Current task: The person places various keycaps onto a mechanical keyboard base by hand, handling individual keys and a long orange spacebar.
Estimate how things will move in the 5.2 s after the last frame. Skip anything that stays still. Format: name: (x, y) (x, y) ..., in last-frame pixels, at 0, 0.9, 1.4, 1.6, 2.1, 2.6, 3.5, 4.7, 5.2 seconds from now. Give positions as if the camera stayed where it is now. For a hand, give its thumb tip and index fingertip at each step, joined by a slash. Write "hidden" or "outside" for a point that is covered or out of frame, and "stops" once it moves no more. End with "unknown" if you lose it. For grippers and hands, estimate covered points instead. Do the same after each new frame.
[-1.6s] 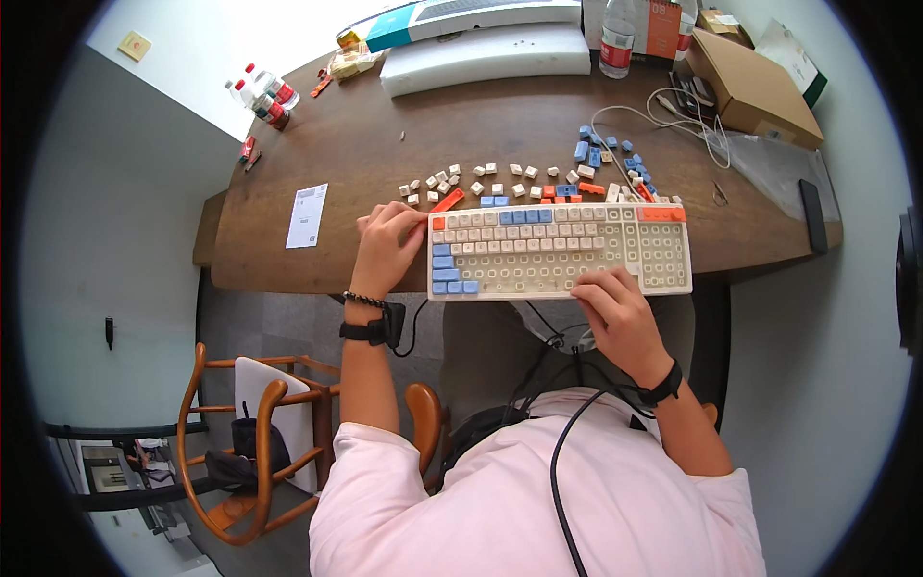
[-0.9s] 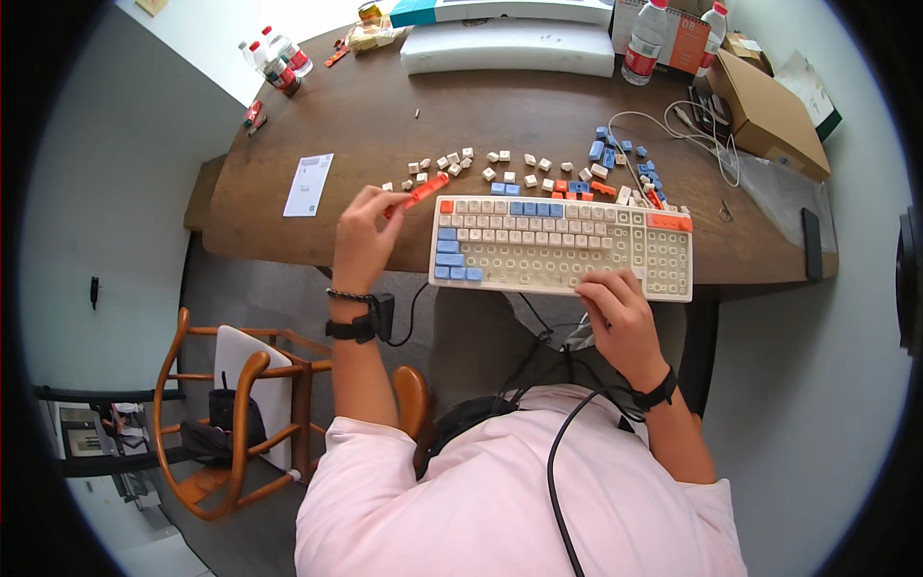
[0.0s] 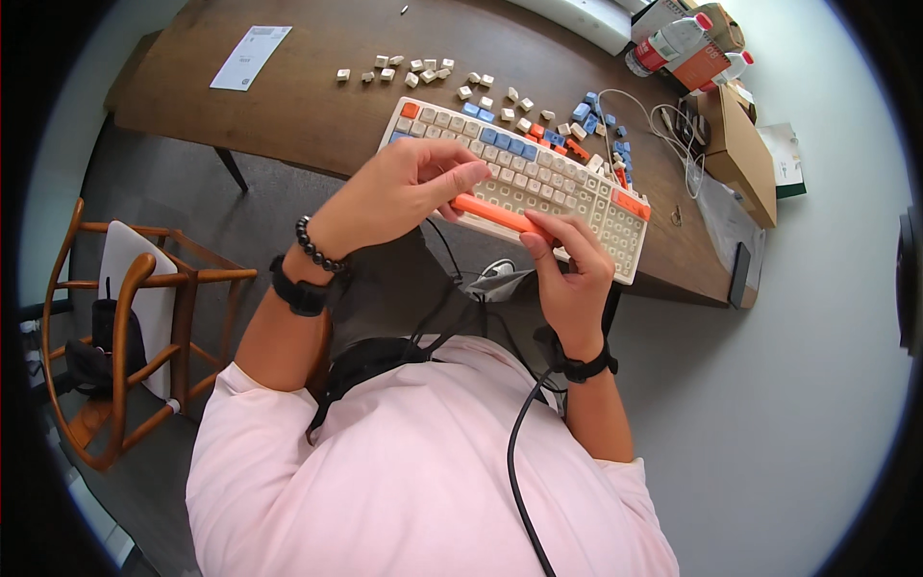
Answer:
long orange spacebar: (498, 215) (474, 212) (469, 211) (480, 208) (490, 208) (494, 209) (498, 204) (478, 212) (474, 212)
left hand: (474, 167)/(481, 181) (438, 213)/(440, 201) (434, 209)/(436, 199) (444, 201)/(448, 188) (456, 183)/(467, 177) (456, 183)/(471, 174) (460, 190)/(466, 175) (439, 210)/(439, 202) (443, 207)/(448, 204)
right hand: (522, 237)/(530, 214) (501, 232)/(505, 206) (503, 230)/(502, 210) (508, 227)/(507, 209) (525, 221)/(519, 215) (528, 220)/(522, 215) (538, 212)/(531, 205) (512, 231)/(512, 220) (505, 249)/(512, 223)

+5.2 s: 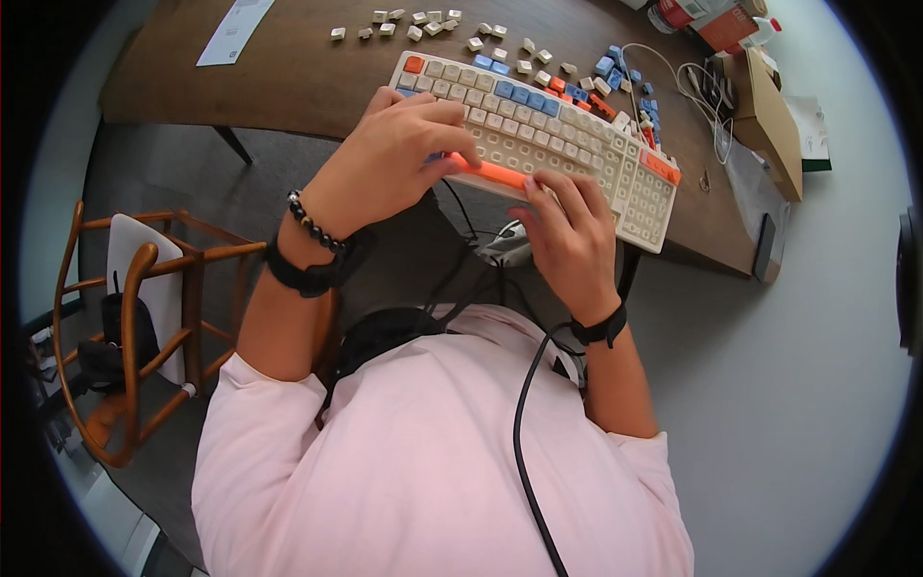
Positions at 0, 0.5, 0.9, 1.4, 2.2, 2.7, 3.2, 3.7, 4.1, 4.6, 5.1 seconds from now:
cream keycap: (337, 33) (337, 33) (337, 33) (337, 33) (342, 51) (421, 134) (424, 134) (418, 135) (413, 136) stops
left hand: (456, 167)/(460, 163) (439, 205)/(458, 205) (460, 211)/(498, 175) (418, 143)/(440, 120) (340, 57)/(344, 40) (412, 144)/(419, 129) (416, 142)/(413, 130) (412, 146)/(414, 137) (425, 147)/(414, 147) (405, 121)/(401, 118) (349, 43)/(355, 25)
right hand: (525, 211)/(532, 184) (525, 210)/(525, 181) (569, 203)/(583, 176) (591, 209)/(607, 184) (593, 209)/(613, 184) (597, 208)/(616, 183) (597, 208)/(615, 185) (597, 208)/(614, 184) (598, 208)/(616, 185) (594, 207)/(611, 185) (589, 210)/(608, 187)

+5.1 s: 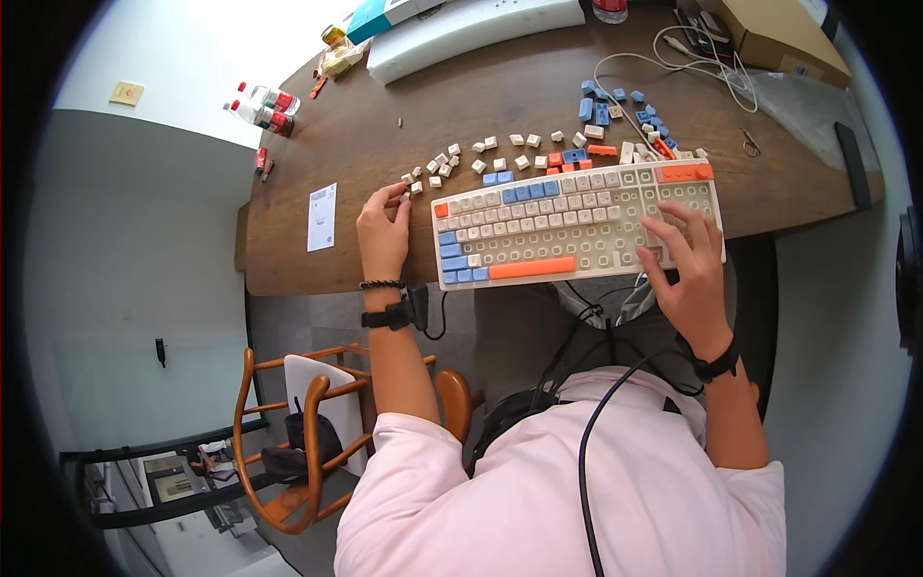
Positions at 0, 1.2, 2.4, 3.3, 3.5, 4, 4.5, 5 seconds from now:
cream keycap: (405, 195) (489, 253) (474, 248) (484, 255) stops
left hand: (406, 200)/(403, 184) (482, 267)/(489, 250) (464, 256)/(464, 246) (475, 264)/(471, 242) (476, 260)/(474, 230) (481, 259)/(484, 243) (480, 263)/(485, 252) (489, 286)/(485, 261)

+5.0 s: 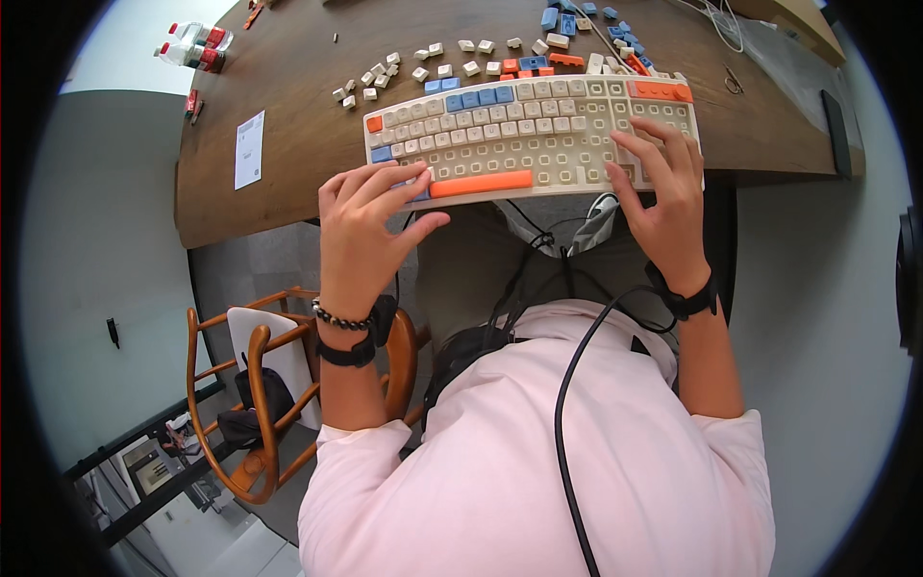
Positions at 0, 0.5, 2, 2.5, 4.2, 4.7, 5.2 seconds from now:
cream keycap: (369, 94) (369, 94) (434, 169) (442, 171) (440, 173) hidden hidden
left hand: (430, 209)/(426, 180) (437, 206)/(430, 178) (425, 181)/(423, 168) (429, 179)/(430, 172) (432, 184)/(428, 181) (440, 188)/(439, 178) (426, 194)/(425, 188)
right hand: (615, 166)/(617, 135) (614, 166)/(616, 135) (611, 172)/(616, 139) (606, 171)/(614, 138) (606, 172)/(613, 139) (607, 172)/(615, 140) (595, 175)/(604, 142)

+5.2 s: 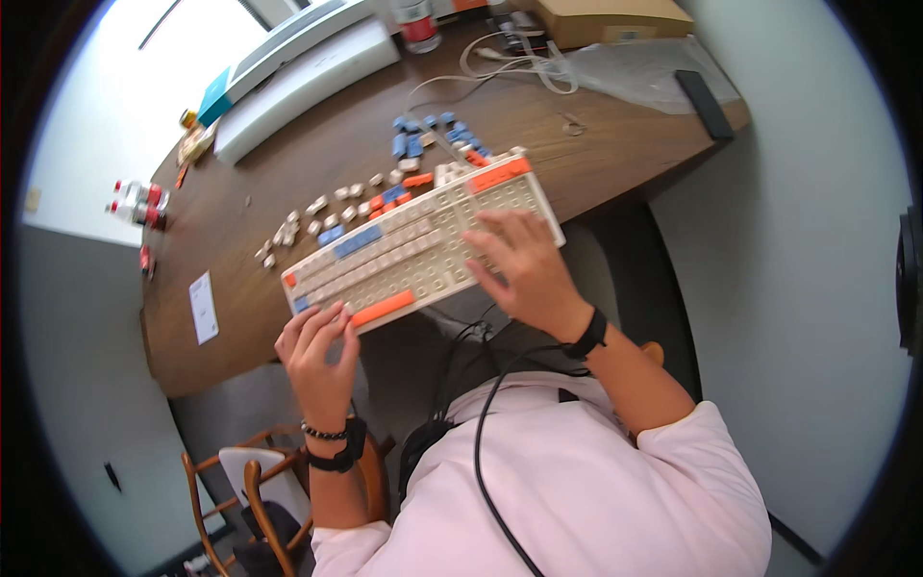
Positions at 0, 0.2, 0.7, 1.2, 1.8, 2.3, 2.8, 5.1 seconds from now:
cream keycap: (289, 236) (289, 236) (289, 236) (298, 232) (335, 289) (367, 298) (368, 291) hidden
left hand: (346, 324)/(344, 319) (355, 321)/(350, 312) (290, 260)/(288, 258) (301, 239)/(296, 230) (331, 299)/(322, 287) (366, 309)/(358, 301) (371, 302)/(362, 304) (369, 299)/(364, 304)
right hand: (473, 266)/(470, 236) (482, 258)/(477, 230) (490, 258)/(481, 232) (489, 259)/(480, 231) (490, 254)/(477, 226) (490, 255)/(478, 230) (493, 246)/(480, 222) (490, 241)/(480, 222)

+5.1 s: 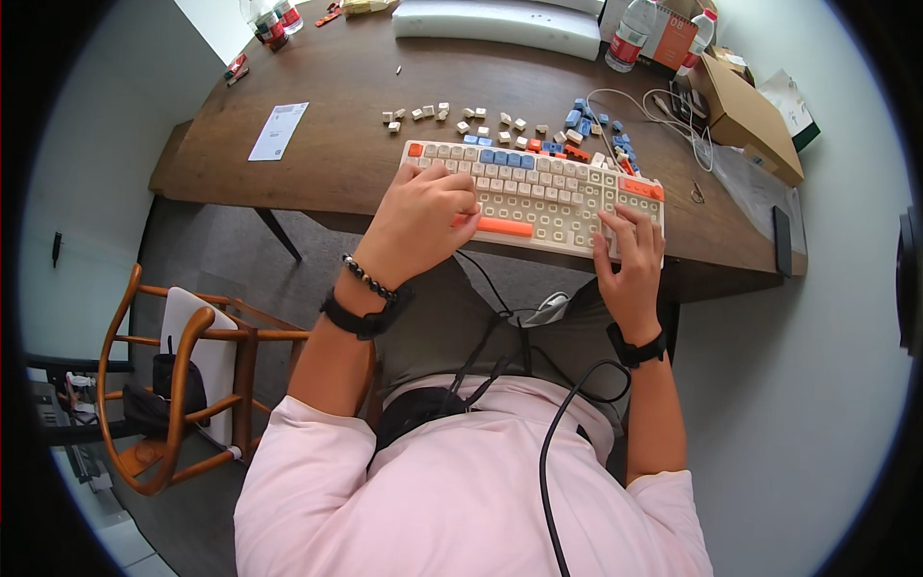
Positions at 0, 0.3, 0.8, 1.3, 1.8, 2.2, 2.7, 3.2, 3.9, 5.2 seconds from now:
left hand: (473, 217)/(463, 218) (475, 217)/(467, 217) (476, 218)/(468, 213) (463, 198)/(462, 193) (440, 124)/(447, 119) (427, 114)/(422, 112) (435, 127)/(426, 121) (435, 130)/(432, 120) (398, 126)/(394, 116) (412, 103)/(415, 97)

